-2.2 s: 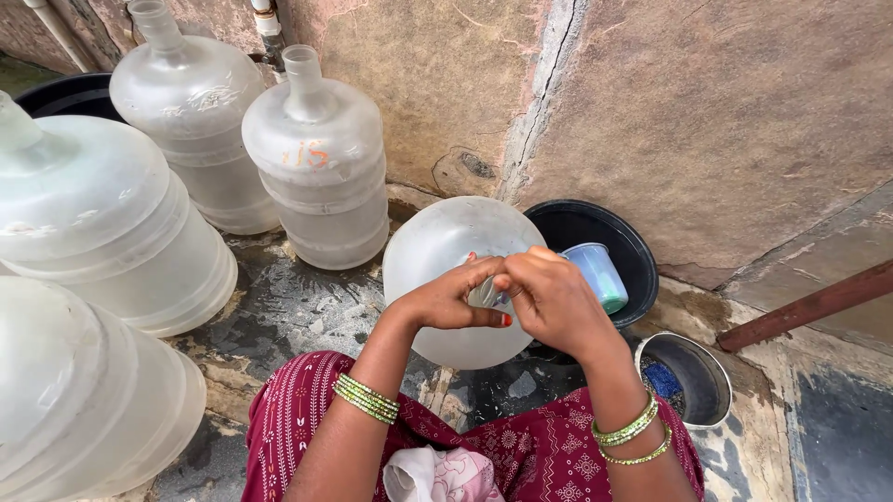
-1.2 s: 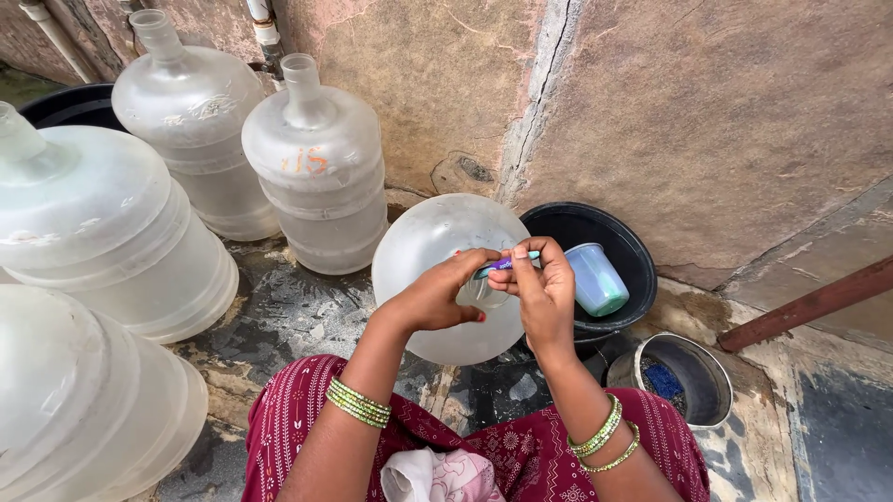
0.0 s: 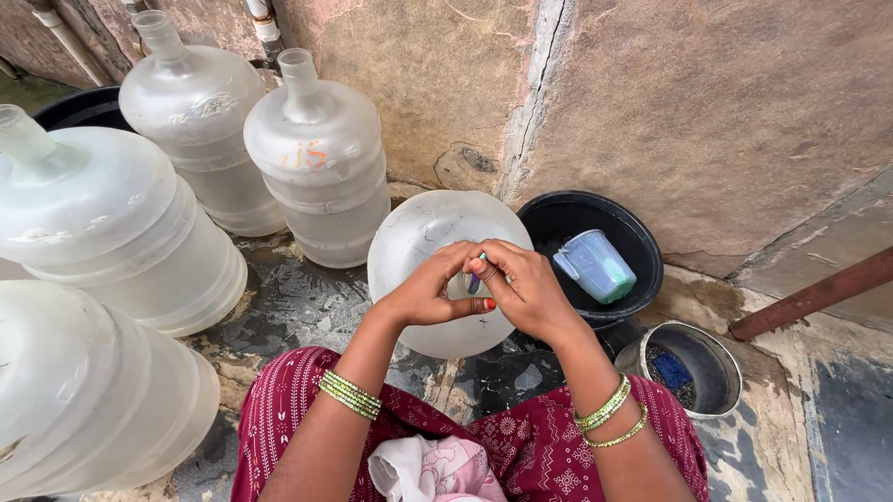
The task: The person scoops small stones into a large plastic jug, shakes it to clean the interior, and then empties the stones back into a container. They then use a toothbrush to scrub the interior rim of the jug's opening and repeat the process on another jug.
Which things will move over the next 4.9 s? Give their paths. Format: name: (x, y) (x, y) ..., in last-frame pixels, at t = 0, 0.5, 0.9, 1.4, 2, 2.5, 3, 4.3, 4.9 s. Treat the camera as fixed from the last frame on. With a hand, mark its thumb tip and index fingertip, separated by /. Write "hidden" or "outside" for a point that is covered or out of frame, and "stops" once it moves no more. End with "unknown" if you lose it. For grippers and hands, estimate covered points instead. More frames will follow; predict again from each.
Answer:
purple and teal toothbrush: (476, 278) (472, 271) (492, 248) (482, 262) (470, 264) (490, 256) (492, 253) (492, 253) (477, 261)
left hand: (493, 311)/(498, 263) (489, 314)/(495, 269) (494, 303)/(487, 243) (494, 307)/(487, 251) (490, 308)/(493, 262) (493, 307)/(488, 246) (492, 305)/(484, 245) (488, 302)/(481, 245) (475, 299)/(481, 239)
right hand: (473, 260)/(475, 262) (467, 275)/(463, 271) (508, 234)/(499, 236) (487, 234)/(476, 247) (465, 272)/(472, 270) (504, 230)/(492, 241) (519, 229)/(498, 236) (513, 229)/(495, 238) (489, 239)/(478, 243)

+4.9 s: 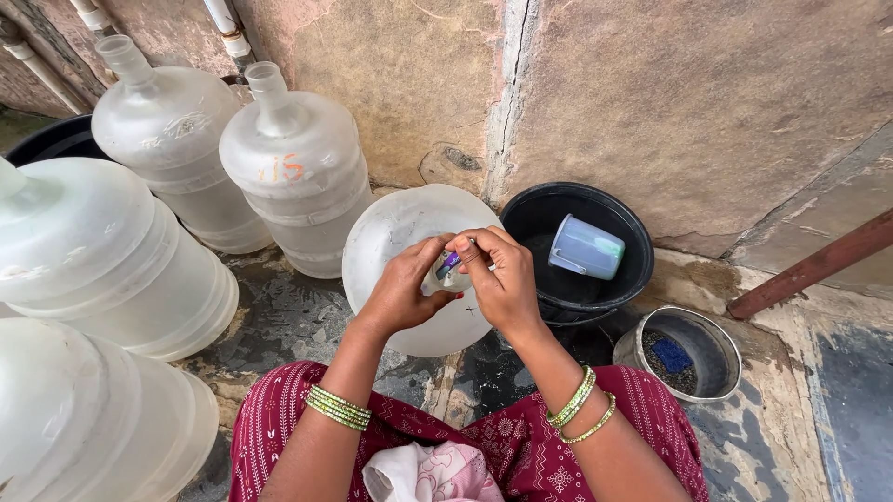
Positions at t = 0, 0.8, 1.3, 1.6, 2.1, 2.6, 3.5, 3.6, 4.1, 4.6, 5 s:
purple and teal toothbrush: (451, 261) (448, 259) (472, 252) (433, 272) (440, 266) (463, 257) (448, 270) (437, 272) (420, 258) (433, 258) (423, 267)
large translucent plastic jug: (424, 271) (421, 271) (422, 278) (423, 278) (418, 281) stops
left hand: (455, 298)/(455, 238) (464, 278)/(434, 219) (434, 247)/(451, 261) (420, 239)/(447, 255) (418, 240)/(447, 255) (425, 241)/(447, 259) (438, 244)/(452, 262) (440, 246)/(449, 263) (436, 243)/(454, 246) (431, 270)/(441, 219) (453, 305)/(446, 236)
right hand: (459, 238)/(450, 243) (466, 237)/(454, 244) (507, 228)/(488, 233) (443, 258)/(434, 255) (457, 248)/(450, 245) (485, 239)/(474, 237) (467, 243)/(461, 251) (459, 246)/(451, 255) (418, 230)/(426, 231) (432, 231)/(430, 233) (418, 245)/(420, 242)

